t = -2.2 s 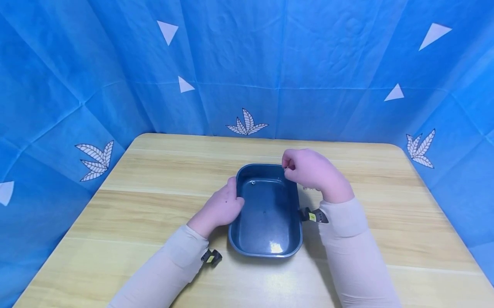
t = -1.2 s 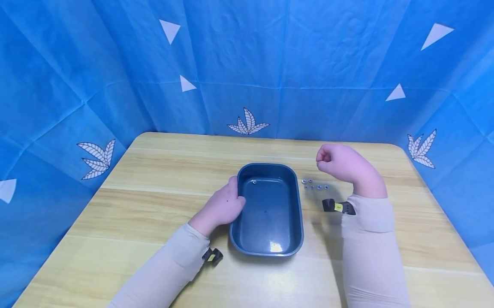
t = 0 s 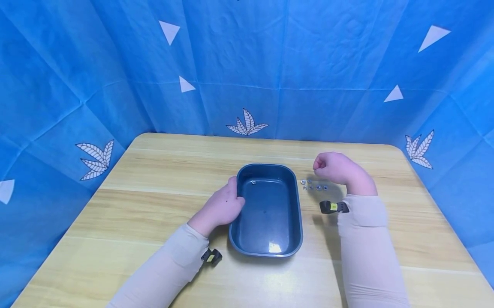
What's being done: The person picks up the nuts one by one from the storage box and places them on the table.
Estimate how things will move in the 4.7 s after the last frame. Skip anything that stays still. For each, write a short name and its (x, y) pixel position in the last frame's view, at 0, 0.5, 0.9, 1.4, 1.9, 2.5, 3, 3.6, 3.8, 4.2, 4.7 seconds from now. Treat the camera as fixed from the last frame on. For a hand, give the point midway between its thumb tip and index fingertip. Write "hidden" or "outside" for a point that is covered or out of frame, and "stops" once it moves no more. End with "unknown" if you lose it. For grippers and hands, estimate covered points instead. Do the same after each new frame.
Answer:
right hand: (314, 171) (313, 177) (313, 180) (313, 181) (312, 181) (313, 181) (313, 175) (312, 168) (311, 167) (307, 165) (300, 164)

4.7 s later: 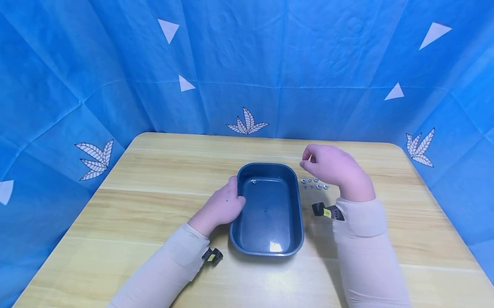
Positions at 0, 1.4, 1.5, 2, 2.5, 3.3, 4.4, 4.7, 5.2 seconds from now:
right hand: (300, 163) (266, 166) (264, 168) (255, 179) (254, 183) (255, 187) (262, 192) (262, 194) (263, 196)

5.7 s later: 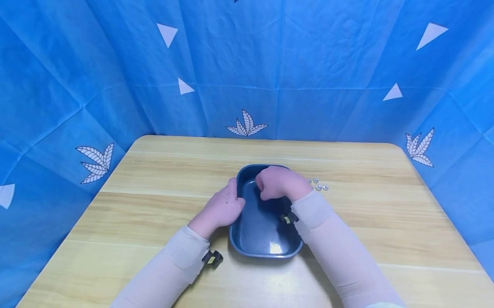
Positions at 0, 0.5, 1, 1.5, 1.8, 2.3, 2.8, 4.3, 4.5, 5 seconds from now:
small silver hex nut: hidden hidden hidden (271, 180) (276, 176) (293, 172) hidden (320, 180) stops
right hand: (263, 194) (263, 191) (265, 188) (270, 182) (276, 178) (293, 173) (313, 169) (318, 181) stops

